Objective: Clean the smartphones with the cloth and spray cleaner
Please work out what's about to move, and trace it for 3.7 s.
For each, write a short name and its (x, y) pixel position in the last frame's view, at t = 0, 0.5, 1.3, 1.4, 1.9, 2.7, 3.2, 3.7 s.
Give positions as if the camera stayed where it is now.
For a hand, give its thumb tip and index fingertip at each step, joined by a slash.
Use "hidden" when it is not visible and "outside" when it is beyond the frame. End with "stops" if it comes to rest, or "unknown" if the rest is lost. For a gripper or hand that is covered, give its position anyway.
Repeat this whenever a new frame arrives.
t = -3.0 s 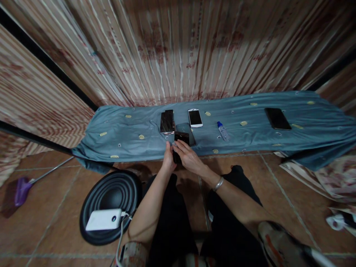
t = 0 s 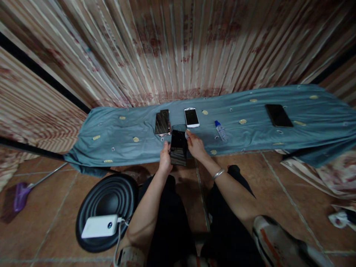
small white wipe: (187, 132) (184, 137) (187, 138) (188, 137) (187, 141) (184, 144) (181, 147) (178, 148)
right hand: (189, 138)/(184, 131) (187, 144)/(181, 135) (189, 144)/(183, 136) (190, 143)/(184, 135) (192, 148)/(182, 139) (191, 151)/(180, 143) (189, 153)/(177, 147) (185, 156)/(173, 150)

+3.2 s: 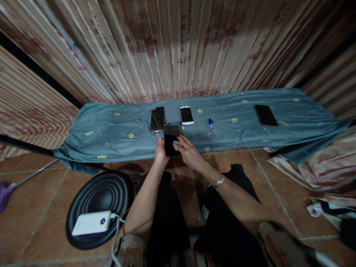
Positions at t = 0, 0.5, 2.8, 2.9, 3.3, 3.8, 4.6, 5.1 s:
small white wipe: (176, 143) (173, 144) (177, 131) (177, 130) hidden hidden hidden hidden
right hand: (183, 150)/(172, 144) (179, 152)/(168, 147) (182, 139)/(174, 130) (183, 138)/(175, 130) (187, 138)/(179, 129) (183, 147)/(174, 138) (179, 153)/(170, 146) (170, 158)/(161, 152)

